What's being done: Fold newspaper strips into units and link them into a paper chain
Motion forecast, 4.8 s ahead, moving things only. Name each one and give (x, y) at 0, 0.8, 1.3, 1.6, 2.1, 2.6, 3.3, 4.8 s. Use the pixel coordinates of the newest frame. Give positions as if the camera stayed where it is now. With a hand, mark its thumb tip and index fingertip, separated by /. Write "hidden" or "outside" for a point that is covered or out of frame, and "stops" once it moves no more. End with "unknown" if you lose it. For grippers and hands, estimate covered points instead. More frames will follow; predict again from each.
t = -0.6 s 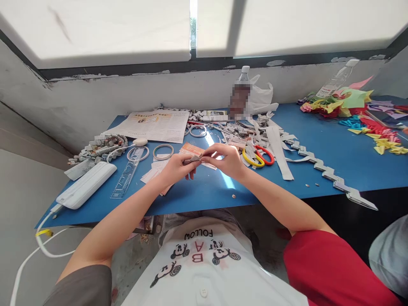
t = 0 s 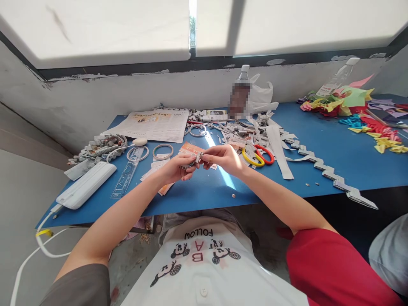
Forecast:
left hand: (199, 156)/(197, 167) (197, 160)/(202, 154) (195, 161)/(201, 160) (196, 162)/(201, 160) (202, 166)/(198, 162) (194, 151)/(192, 154) (195, 153)/(196, 156) (196, 147)/(193, 177)
right hand: (201, 158)/(200, 160) (207, 159)/(202, 159) (208, 160)/(202, 160) (207, 160)/(202, 160) (205, 161)/(201, 163) (207, 152)/(206, 153) (201, 158)/(202, 160) (195, 162)/(195, 162)

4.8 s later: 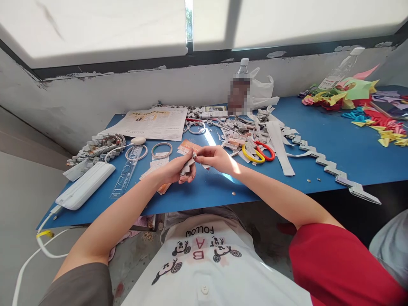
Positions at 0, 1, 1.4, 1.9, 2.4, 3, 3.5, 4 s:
short folded newspaper chain piece: (189, 165) (189, 165) (189, 165) (203, 158) (202, 162) (201, 161) (195, 163) (190, 164)
left hand: (195, 145)/(192, 176) (198, 148)/(193, 176) (198, 148)/(193, 177) (198, 159)/(198, 148) (194, 161)/(198, 159) (198, 162)/(198, 158) (196, 156)/(195, 156) (195, 154)/(196, 154)
right hand: (194, 160)/(194, 160) (195, 160)/(193, 158) (195, 159)/(193, 159) (203, 156)/(198, 155) (204, 160)/(196, 158) (203, 159)/(196, 158) (200, 156)/(194, 156) (197, 157)/(195, 153)

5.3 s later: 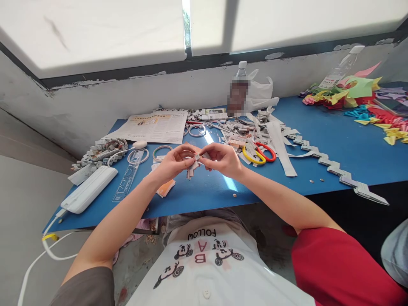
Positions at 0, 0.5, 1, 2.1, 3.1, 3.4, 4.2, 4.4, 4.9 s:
left hand: (196, 161)/(194, 154) (195, 162)/(195, 160) (197, 164)/(197, 159) (196, 163)/(197, 160) (198, 160)/(200, 160) (197, 161)/(201, 161) (198, 161)/(198, 160) (196, 157)/(196, 157) (196, 158)/(195, 160)
right hand: (199, 162)/(200, 158) (201, 162)/(201, 157) (201, 164)/(199, 158) (203, 163)/(198, 161) (198, 163)/(198, 160) (198, 164)/(197, 162) (201, 163)/(200, 163) (201, 164)/(198, 159) (205, 167)/(198, 164)

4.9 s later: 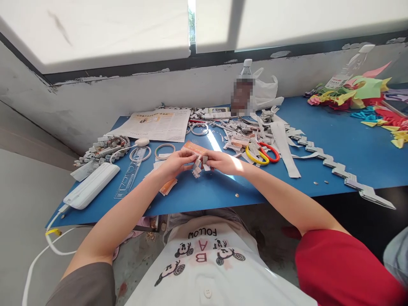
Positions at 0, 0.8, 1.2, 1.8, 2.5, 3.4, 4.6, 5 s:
short folded newspaper chain piece: (198, 166) (198, 165) (199, 166) (198, 167) (197, 168) (197, 162) (198, 157) (197, 156)
left hand: (198, 157)/(198, 158) (199, 156)/(197, 157) (200, 157)/(199, 158) (201, 157)/(199, 158) (204, 159)/(201, 161) (201, 155)/(199, 150) stops
right hand: (208, 166)/(201, 163) (204, 157)/(204, 166) (204, 159)/(202, 167) (204, 161)/(202, 169) (203, 161)/(197, 168) (202, 156)/(203, 159) (201, 154)/(201, 155) (203, 151)/(203, 154)

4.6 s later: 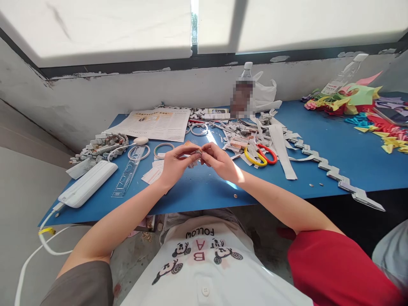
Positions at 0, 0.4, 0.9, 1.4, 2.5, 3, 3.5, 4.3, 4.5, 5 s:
left hand: (201, 156)/(199, 150) (202, 158)/(199, 148) (201, 156)/(200, 151) (201, 158)/(202, 153) (200, 161)/(203, 156) (197, 154)/(197, 158) (203, 163)/(202, 156) (199, 165)/(203, 166) stops
right hand: (201, 154)/(201, 155) (203, 151)/(203, 154) (204, 148)/(206, 151) (204, 149)/(203, 153) (201, 154)/(200, 153) (200, 158)/(200, 154) (202, 155)/(201, 154) (202, 163)/(204, 163) (202, 162)/(203, 163) (204, 160)/(202, 162)

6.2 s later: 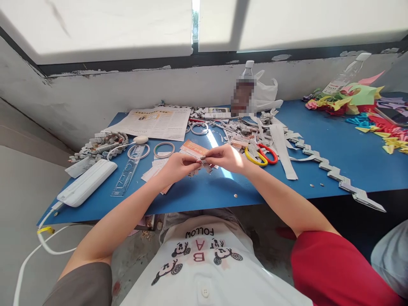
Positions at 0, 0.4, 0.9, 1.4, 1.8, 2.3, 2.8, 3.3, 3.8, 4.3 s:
short folded newspaper chain piece: (203, 164) (202, 165) (202, 164) (203, 165) (204, 165) (206, 167) (195, 154) (197, 155) (200, 157) (201, 155)
left hand: (202, 166)/(203, 167) (202, 167)/(202, 170) (201, 163)/(203, 166) (201, 164)/(201, 170) (202, 164)/(200, 172) (203, 169)/(202, 172) (197, 151)/(197, 150) (199, 154)/(199, 154) (202, 161)/(204, 159) (200, 159)/(200, 154)
right hand: (205, 161)/(201, 162) (204, 164)/(202, 164) (204, 160)/(200, 160) (201, 157)/(202, 161) (200, 156)/(202, 160) (197, 159)/(203, 165) (204, 153)/(204, 147) (205, 153)/(203, 154) (205, 153)/(205, 152) (208, 149)/(208, 148)

